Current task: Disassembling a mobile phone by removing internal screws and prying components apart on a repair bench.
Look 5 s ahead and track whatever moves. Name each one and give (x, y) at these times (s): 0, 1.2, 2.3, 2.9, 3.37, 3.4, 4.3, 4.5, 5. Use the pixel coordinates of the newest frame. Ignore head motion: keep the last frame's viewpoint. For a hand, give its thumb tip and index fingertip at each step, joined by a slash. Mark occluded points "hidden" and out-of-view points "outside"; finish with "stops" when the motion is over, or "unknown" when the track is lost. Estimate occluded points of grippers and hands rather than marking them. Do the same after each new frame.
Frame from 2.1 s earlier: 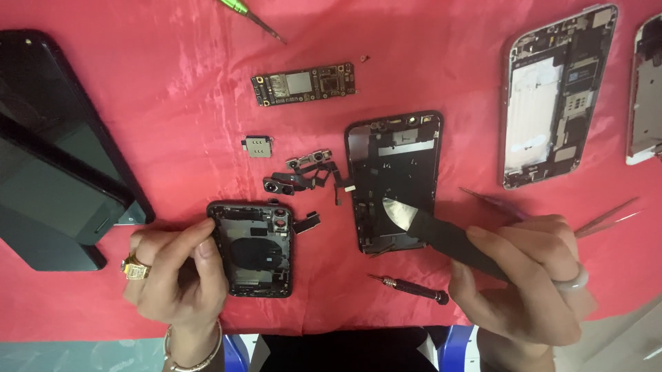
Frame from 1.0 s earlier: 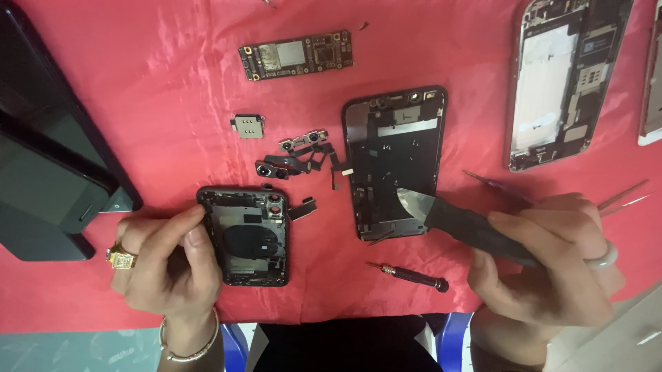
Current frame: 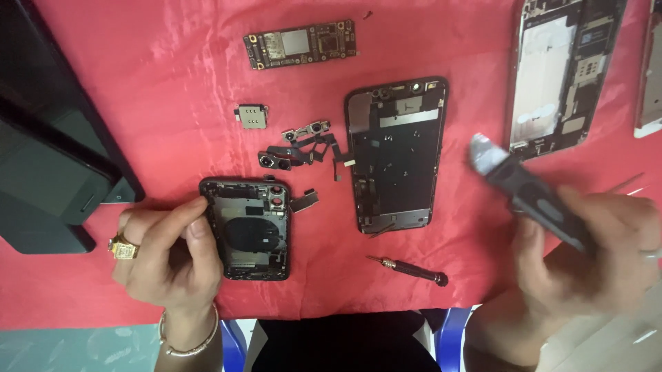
black-handled pry knife with curved metal blade: (532, 193) (517, 164) stops
right hand: (531, 209)/(574, 188) (421, 197)/(427, 183) (424, 170)/(421, 176) (459, 179)/(457, 185) (453, 184)/(449, 186) (453, 186)/(451, 188) (442, 167)/(434, 173) (442, 175)/(440, 176) (529, 189)/(539, 175)

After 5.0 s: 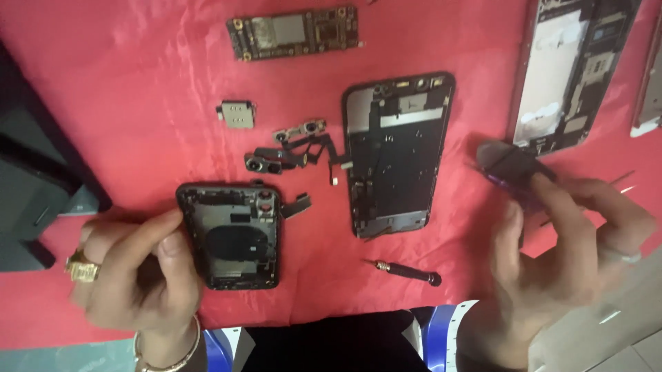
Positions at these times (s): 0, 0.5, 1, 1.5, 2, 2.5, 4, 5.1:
black-handled pry knife with curved metal blade: (521, 170) (522, 180) (538, 184) (510, 222) (483, 228) (481, 222) (459, 227) (475, 225)
left hand: (168, 231)/(173, 214) (160, 243)/(169, 224) (164, 239)/(172, 220) (172, 237)/(177, 219) (168, 238)/(174, 220) (167, 239)/(174, 219) (171, 223)/(164, 212) (170, 225)/(171, 208)
right hand: (531, 193)/(541, 178) (512, 206)/(564, 172) (549, 192)/(552, 177) (568, 237)/(544, 213) (536, 229)/(507, 216) (533, 229)/(503, 211) (451, 242)/(478, 216) (470, 225)/(496, 208)

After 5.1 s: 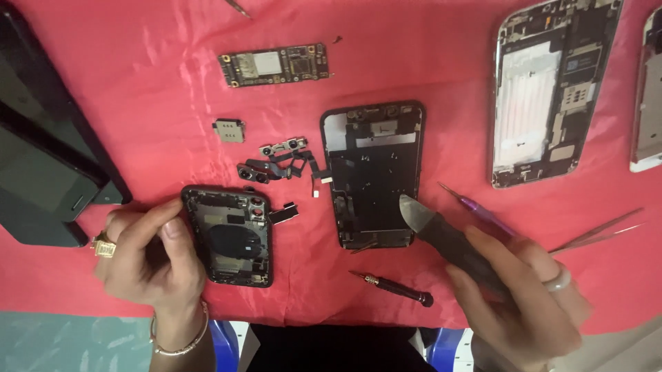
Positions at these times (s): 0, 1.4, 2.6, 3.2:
black-handled pry knife with curved metal blade: (454, 246) (440, 247) (426, 243) (510, 294)
left hand: (169, 218)/(175, 203) (167, 224)/(175, 209) (153, 234)/(162, 222) (148, 287)/(144, 286)
right hand: (452, 246)/(478, 231) (437, 255)/(464, 240) (426, 256)/(455, 237) (493, 300)/(528, 294)

